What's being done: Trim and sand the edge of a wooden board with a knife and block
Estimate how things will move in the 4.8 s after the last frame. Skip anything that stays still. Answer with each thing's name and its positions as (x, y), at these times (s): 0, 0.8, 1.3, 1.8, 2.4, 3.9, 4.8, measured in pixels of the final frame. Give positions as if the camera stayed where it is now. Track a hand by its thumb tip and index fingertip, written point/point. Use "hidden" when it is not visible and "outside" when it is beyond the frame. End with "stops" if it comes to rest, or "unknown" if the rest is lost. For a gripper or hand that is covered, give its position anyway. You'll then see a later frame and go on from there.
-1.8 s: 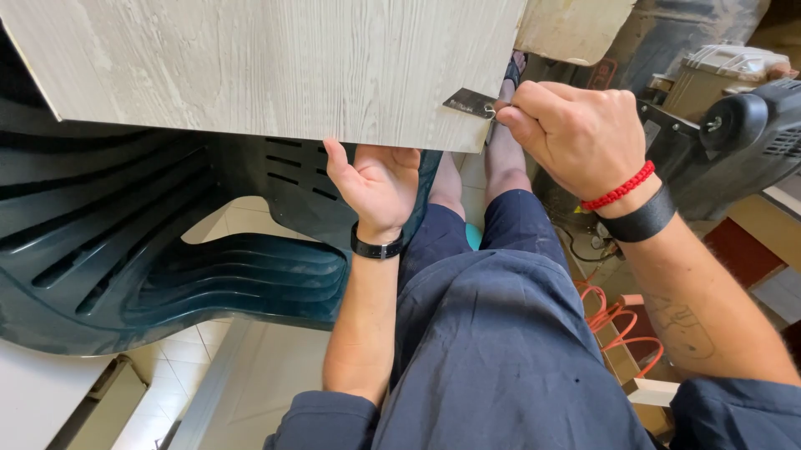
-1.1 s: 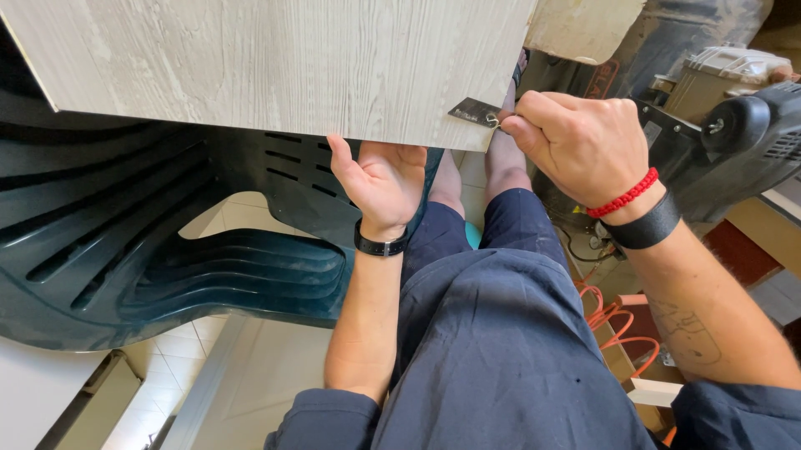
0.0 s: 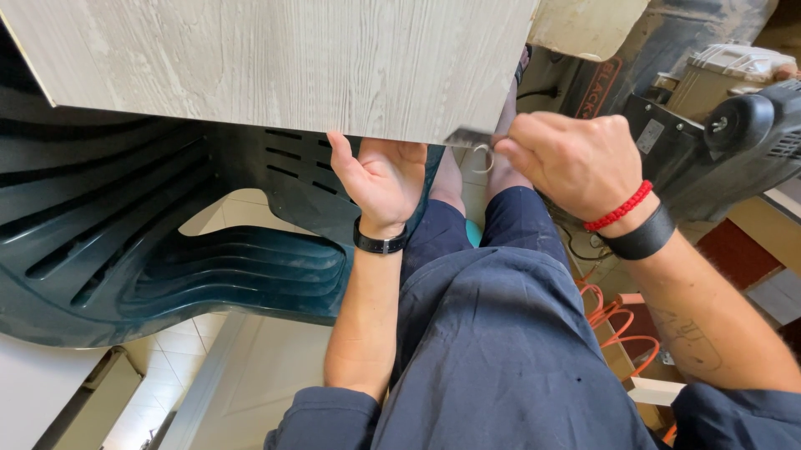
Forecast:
utility knife: (503, 143) (526, 92) (522, 86) (521, 92) (512, 110) (505, 172) (518, 97)
left hand: (340, 131)/(384, 85) (333, 134)/(393, 84) (334, 132)/(389, 84) (336, 132)/(390, 86) (335, 134)/(392, 86) (341, 132)/(389, 84) (473, 75)/(425, 56)
right hand: (503, 141)/(527, 152) (529, 89)/(560, 110) (527, 86)/(558, 106) (525, 93)/(556, 116) (517, 109)/(556, 132) (505, 171)/(526, 178) (512, 91)/(554, 105)

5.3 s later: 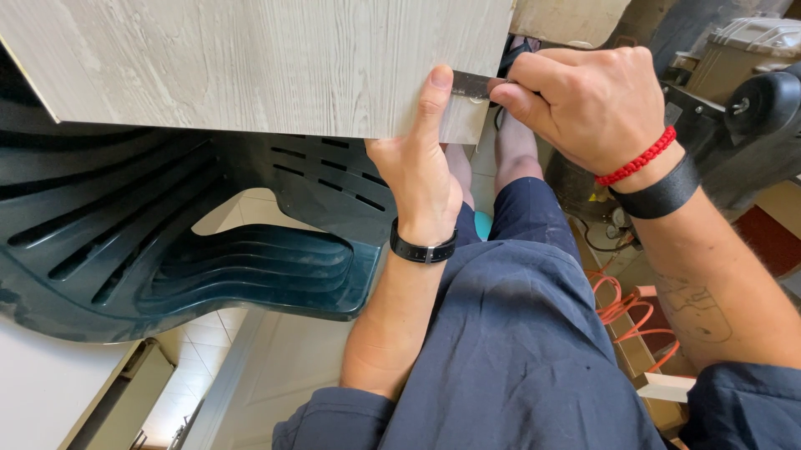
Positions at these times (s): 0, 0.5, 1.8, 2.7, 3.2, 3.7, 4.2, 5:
utility knife: (503, 89) (501, 95) (495, 125) (517, 163) (590, 132) (542, 143) (527, 140) (530, 143)
left hand: (444, 75)/(401, 53) (443, 81)/(405, 58) (444, 107)/(407, 79) (458, 130)/(387, 81) (483, 147)/(475, 145) (482, 203)/(449, 123) (460, 162)/(456, 129) (462, 155)/(465, 124)
right hand: (495, 85)/(545, 96) (493, 91)/(536, 101) (488, 121)/(528, 133) (510, 160)/(532, 168) (583, 140)/(577, 109) (522, 145)/(502, 138) (501, 136)/(485, 133) (497, 146)/(488, 134)

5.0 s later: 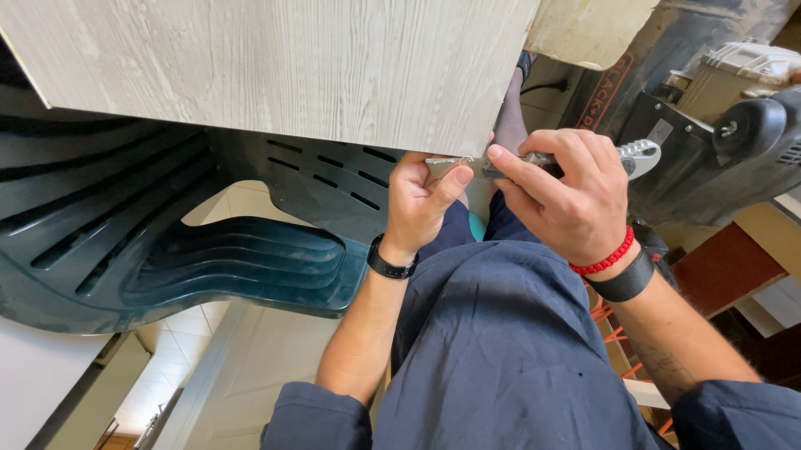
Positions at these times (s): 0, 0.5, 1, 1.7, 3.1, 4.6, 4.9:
left hand: (469, 171)/(473, 139) (469, 169)/(475, 141) (468, 166)/(472, 144) (467, 158)/(469, 153) (465, 156)/(467, 161) (462, 159)/(457, 163) (462, 156)/(438, 191)

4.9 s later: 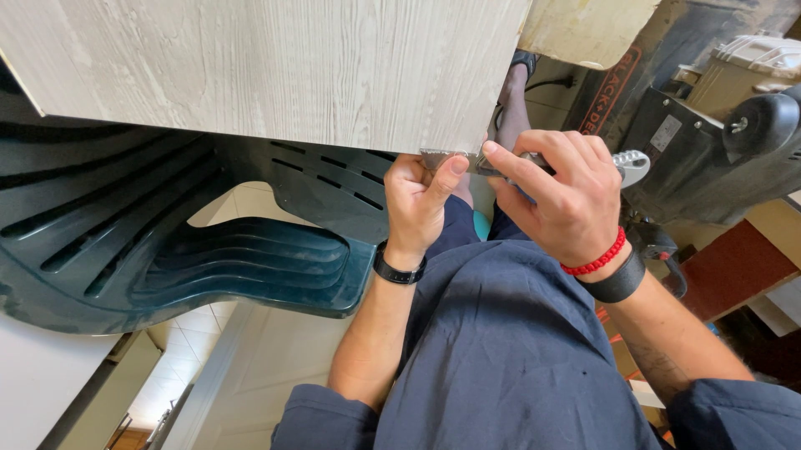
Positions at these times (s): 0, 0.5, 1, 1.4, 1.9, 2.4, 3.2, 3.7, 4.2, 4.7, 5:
left hand: (460, 159)/(437, 194) (461, 157)/(463, 168) (462, 158)/(458, 178) (463, 165)/(470, 143) (457, 170)/(456, 139) (457, 169)/(456, 140) (460, 160)/(465, 159) (457, 162)/(464, 144) (455, 158)/(446, 186) (456, 157)/(457, 169) (458, 153)/(460, 162)

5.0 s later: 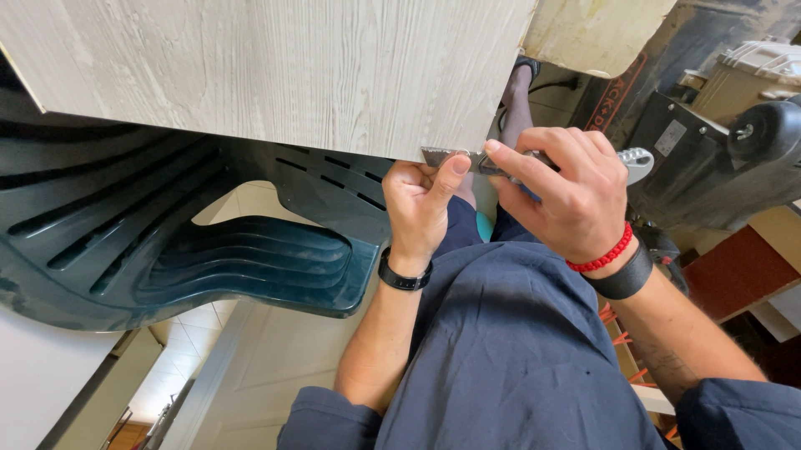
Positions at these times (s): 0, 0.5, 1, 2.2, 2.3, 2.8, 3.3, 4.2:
utility knife: (533, 160) (540, 151) (545, 141) (594, 151) (575, 152) (520, 124) (516, 130) (510, 140)
left hand: (463, 160)/(465, 168) (468, 149)/(447, 195) (472, 138)/(444, 192) (482, 147)/(449, 111) (468, 134)/(481, 129) (466, 118)/(440, 98) (457, 119)/(444, 103) (471, 118)/(456, 112)
right hand: (495, 164)/(495, 151) (502, 152)/(503, 140) (508, 140)/(506, 131) (605, 154)/(615, 130) (583, 152)/(597, 159) (522, 125)/(522, 131) (514, 132)/(529, 141) (512, 143)/(520, 152)

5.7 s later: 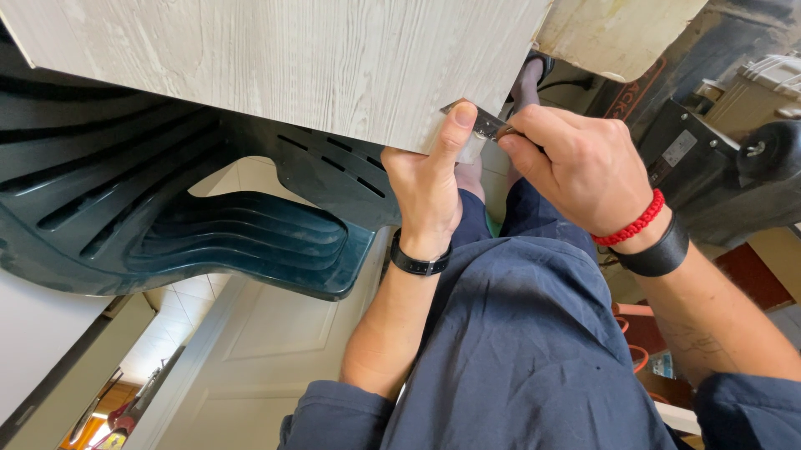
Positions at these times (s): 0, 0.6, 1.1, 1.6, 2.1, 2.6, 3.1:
utility knife: (511, 134) (504, 142) (556, 184) (621, 216) (744, 231) outside outside
left hand: (471, 110)/(460, 108) (464, 116)/(460, 122) (464, 174)/(472, 174) (498, 209)/(511, 204) (505, 148)/(490, 159) (503, 145)/(483, 148) (489, 156)/(477, 130)
right hand: (510, 134)/(526, 147) (503, 143)/(520, 153) (555, 185)/(558, 190) (615, 223)/(608, 216) (733, 238)/(719, 239) (799, 232)/(779, 240) outside

